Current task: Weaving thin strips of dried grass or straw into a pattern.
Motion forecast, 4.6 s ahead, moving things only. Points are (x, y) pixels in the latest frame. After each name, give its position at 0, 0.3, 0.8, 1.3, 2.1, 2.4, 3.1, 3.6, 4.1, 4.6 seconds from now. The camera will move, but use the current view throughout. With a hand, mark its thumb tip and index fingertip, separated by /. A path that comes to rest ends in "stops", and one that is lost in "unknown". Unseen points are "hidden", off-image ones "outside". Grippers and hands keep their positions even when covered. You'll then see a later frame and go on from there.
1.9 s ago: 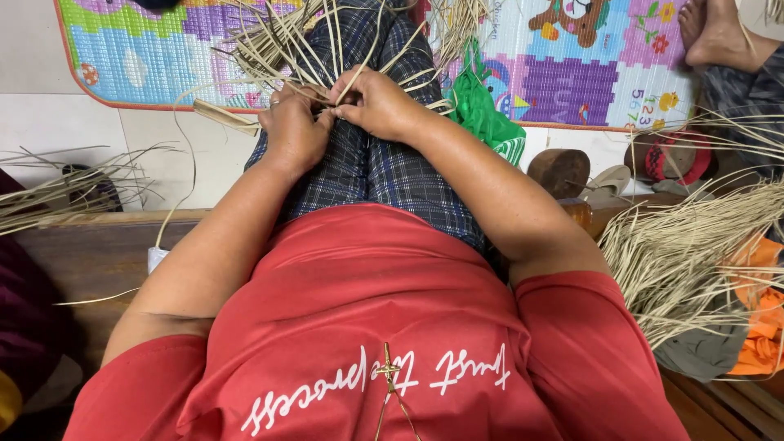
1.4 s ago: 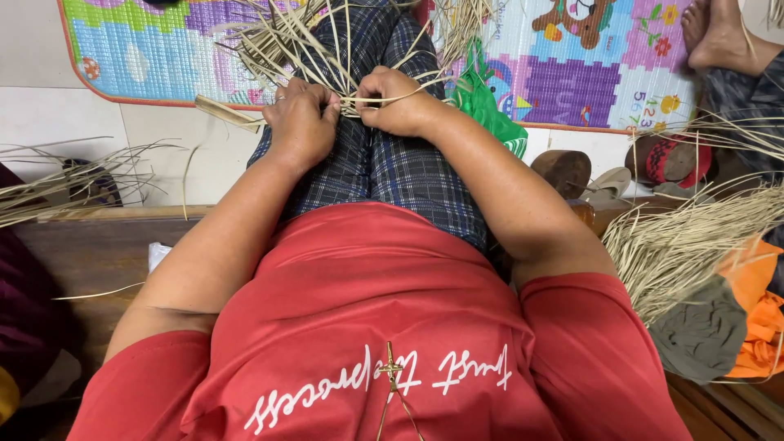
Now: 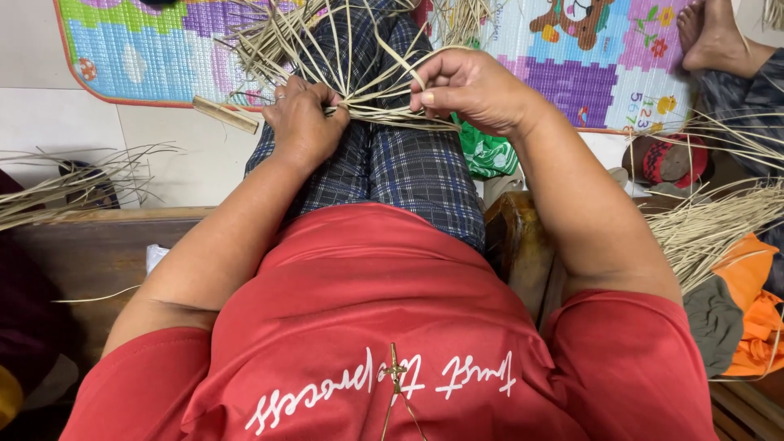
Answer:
left hand: (339, 109)/(334, 113) (341, 109)/(332, 111) (342, 89)/(334, 102) (336, 95)/(330, 106) (337, 95)/(332, 106) (336, 94)/(332, 106) (333, 95)/(328, 109) (329, 97)/(328, 103) (337, 98)/(332, 102) (341, 91)/(333, 99)
right hand: (422, 102)/(415, 87) (386, 98)/(388, 97) (367, 99)/(365, 97) (392, 102)/(388, 91) (535, 59)/(537, 22) (551, 98)/(595, 63) (353, 133)/(367, 91) (360, 109)/(363, 100) (356, 111)/(366, 104) (358, 113)/(371, 105)

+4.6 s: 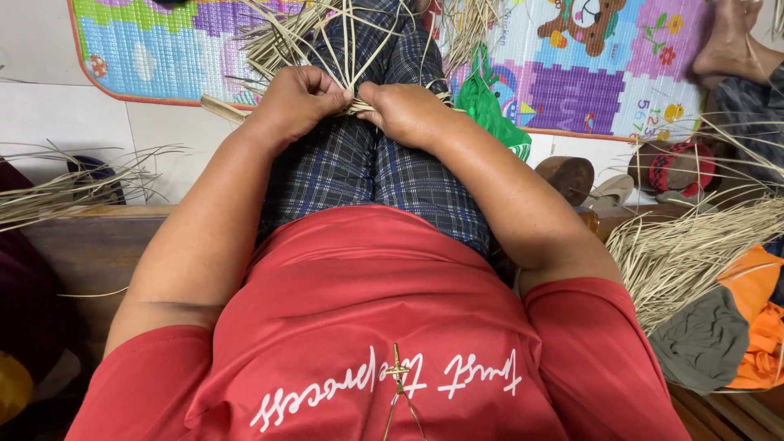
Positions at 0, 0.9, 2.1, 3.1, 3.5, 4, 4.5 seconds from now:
left hand: (346, 95)/(339, 103) (332, 102)/(326, 102) (329, 96)/(328, 97) (336, 101)/(333, 102) stops
right hand: (362, 116)/(376, 109) (377, 100)/(376, 93) (375, 102)/(378, 92) (361, 105)/(373, 94) (366, 103)/(366, 92) (360, 108)/(362, 102) (363, 98)/(365, 96)

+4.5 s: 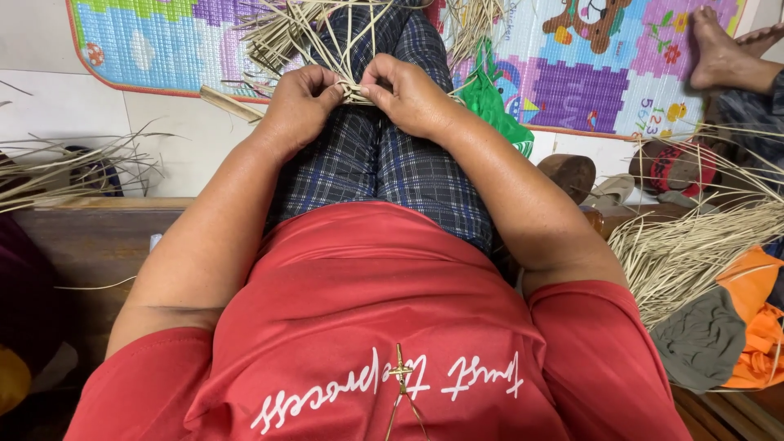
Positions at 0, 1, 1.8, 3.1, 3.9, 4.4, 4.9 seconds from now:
left hand: (338, 93)/(343, 93) (335, 96)/(341, 95) (338, 98)/(340, 96) (328, 77)/(320, 80) (341, 90)/(338, 92) stops
right hand: (367, 93)/(369, 91) (361, 111)/(366, 90) (371, 113)/(377, 101) (370, 103)/(377, 103) stops

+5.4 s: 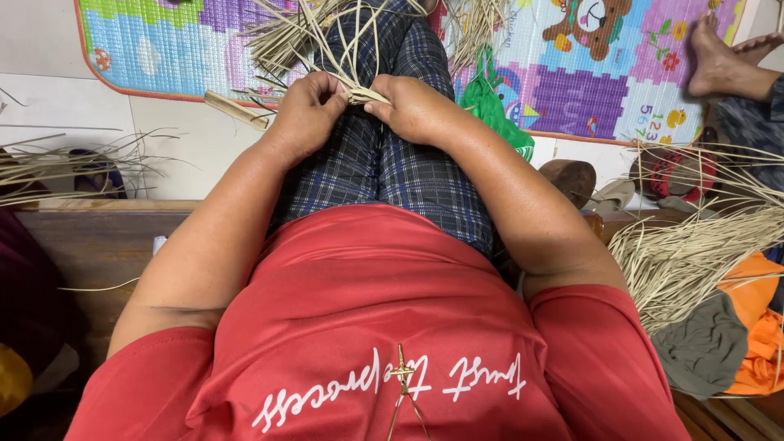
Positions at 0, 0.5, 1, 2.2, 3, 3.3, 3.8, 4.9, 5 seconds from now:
partly woven bunch of dried straw strips: (356, 92) (356, 91) (356, 91) (356, 88) (354, 88) (355, 87) (358, 84) (378, 73) (381, 71)
left hand: (342, 99)/(343, 103) (341, 93)/(345, 103) (343, 103)/(339, 103) (338, 90)/(339, 101) (338, 93)/(342, 98) (341, 96)/(343, 95) (341, 100)/(343, 90) (369, 97)/(369, 83) (370, 100)/(367, 81)
right hand: (373, 109)/(380, 108) (372, 109)/(379, 110) (371, 110)/(377, 107) (367, 101)/(375, 103) (368, 102)/(373, 101) (371, 104)/(370, 98) (375, 102)/(366, 94) (394, 79)/(389, 95) (394, 80)/(389, 96)

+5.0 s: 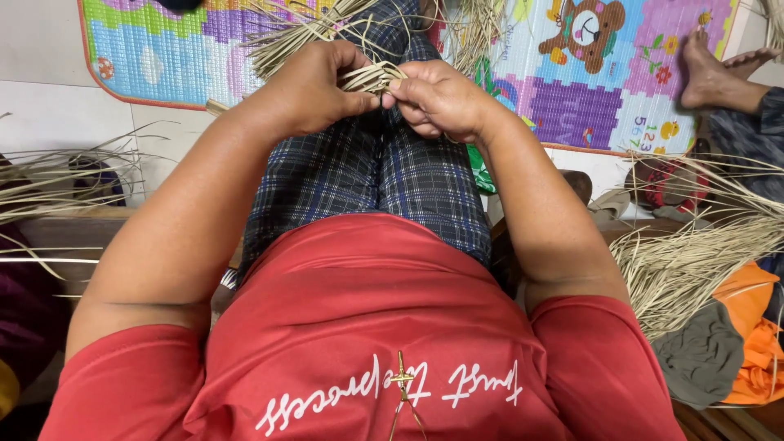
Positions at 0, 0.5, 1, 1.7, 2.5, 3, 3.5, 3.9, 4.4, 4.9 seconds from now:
partly woven bunch of dried straw strips: (381, 77) (383, 80) (382, 87) (383, 83) (391, 77) (423, 99) (440, 109) (432, 112) (414, 119) (418, 115)
left hand: (370, 105)/(367, 86) (368, 93)/(366, 88) (364, 97)/(362, 99) (368, 95)/(372, 93) (366, 97)/(372, 48) (404, 130)/(414, 104) (414, 165)/(433, 135) (419, 161)/(431, 134) (392, 116)/(401, 102) (405, 98)/(405, 105)
right hand: (394, 85)/(389, 102) (397, 91)/(391, 109) (397, 101)/(392, 116) (398, 95)/(390, 107) (399, 92)/(387, 94) (427, 111)/(418, 109) (433, 119)/(428, 115) (435, 119)/(425, 122) (420, 128)/(412, 140) (431, 126)/(438, 137)

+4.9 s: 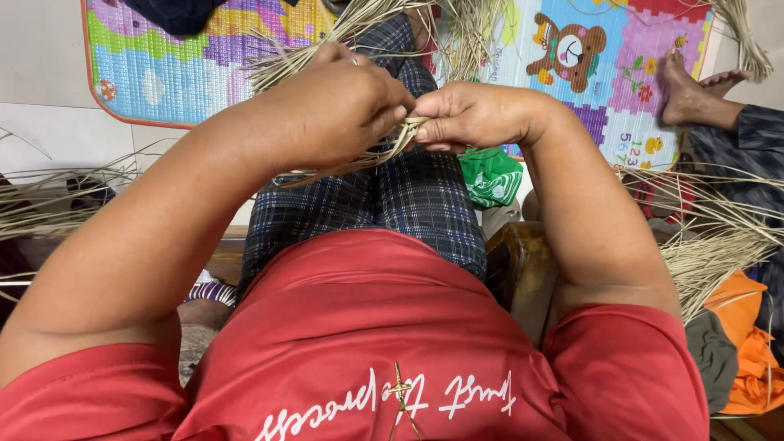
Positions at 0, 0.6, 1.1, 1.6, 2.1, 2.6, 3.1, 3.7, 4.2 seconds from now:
partly woven bunch of dried straw strips: (408, 129) (404, 128) (394, 117) (368, 114) (365, 116) (363, 119) (353, 127) stops
left hand: (395, 113)/(396, 119) (380, 119)/(387, 101) (390, 143)/(381, 96) (367, 124)/(361, 110) (358, 140)/(353, 121) (361, 131)/(357, 121) (347, 139)/(344, 134) (342, 136)/(340, 134) (339, 137)/(338, 129)
right hand: (421, 139)/(428, 149) (423, 138)/(418, 150) (404, 130)/(406, 142) (384, 130)/(370, 125) (383, 130)/(369, 130) (378, 132)/(366, 132) (363, 140)/(357, 124) (366, 134)/(365, 125) (367, 126)/(369, 122)

